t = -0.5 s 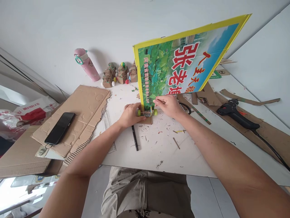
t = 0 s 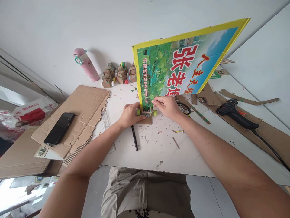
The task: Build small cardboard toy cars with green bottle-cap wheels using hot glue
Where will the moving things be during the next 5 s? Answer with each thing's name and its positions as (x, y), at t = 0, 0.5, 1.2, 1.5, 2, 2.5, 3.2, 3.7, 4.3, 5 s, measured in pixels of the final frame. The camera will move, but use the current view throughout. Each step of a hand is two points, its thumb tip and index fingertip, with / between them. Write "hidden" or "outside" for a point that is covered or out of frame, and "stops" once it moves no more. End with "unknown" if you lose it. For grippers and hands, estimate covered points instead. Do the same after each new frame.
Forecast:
colorful printed cardboard sheet: (177, 65) (177, 68) (180, 65) (181, 66) (187, 68) (187, 68) (182, 69) (183, 69) (175, 54) (142, 63)
black scissors: (183, 108) (183, 108) (183, 108) (183, 108) (183, 108) (183, 108) (183, 108) (183, 108) (183, 108) (174, 106)
cardboard car chassis with green wheels: (146, 115) (146, 115) (146, 115) (146, 115) (146, 115) (146, 115) (143, 113) (144, 113) (140, 117) (140, 117)
left hand: (144, 117)/(141, 110) (144, 118)/(140, 112) (144, 117)/(144, 109) (143, 117)/(144, 109) (142, 118)/(145, 108) (143, 117)/(144, 109) (141, 115)/(140, 109) (141, 115)/(140, 108) (147, 105)/(145, 104) (139, 100)/(136, 99)
right hand: (147, 100)/(156, 107) (145, 100)/(155, 107) (149, 99)/(158, 106) (149, 99)/(158, 106) (151, 100)/(160, 107) (152, 102)/(160, 109) (148, 100)/(159, 106) (148, 103)/(156, 106) (147, 103)/(155, 105) (170, 111)/(181, 110)

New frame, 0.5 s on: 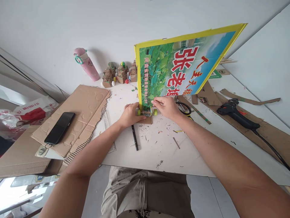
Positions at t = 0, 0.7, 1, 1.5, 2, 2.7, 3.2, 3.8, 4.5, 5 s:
colorful printed cardboard sheet: (178, 67) (181, 65) (181, 66) (188, 67) (188, 68) (183, 68) (184, 68) (176, 53) (142, 62) (123, 60)
black scissors: (183, 108) (183, 108) (183, 108) (183, 108) (183, 108) (183, 108) (183, 108) (183, 108) (175, 106) (166, 113)
cardboard car chassis with green wheels: (146, 115) (146, 115) (146, 115) (146, 115) (146, 115) (144, 113) (144, 113) (140, 116) stops
left hand: (144, 117)/(140, 111) (144, 117)/(144, 109) (143, 117)/(144, 109) (142, 117)/(145, 108) (144, 117)/(144, 109) (142, 115)/(140, 108) (142, 115)/(141, 108) (148, 105)/(145, 104) (140, 100)/(136, 98) (131, 92)/(129, 93)
right hand: (146, 100)/(155, 107) (149, 99)/(158, 106) (150, 99)/(158, 106) (151, 100)/(160, 107) (153, 102)/(160, 109) (148, 100)/(159, 105) (148, 103)/(156, 106) (147, 102)/(156, 105) (171, 111)/(182, 110) (164, 113)/(161, 121)

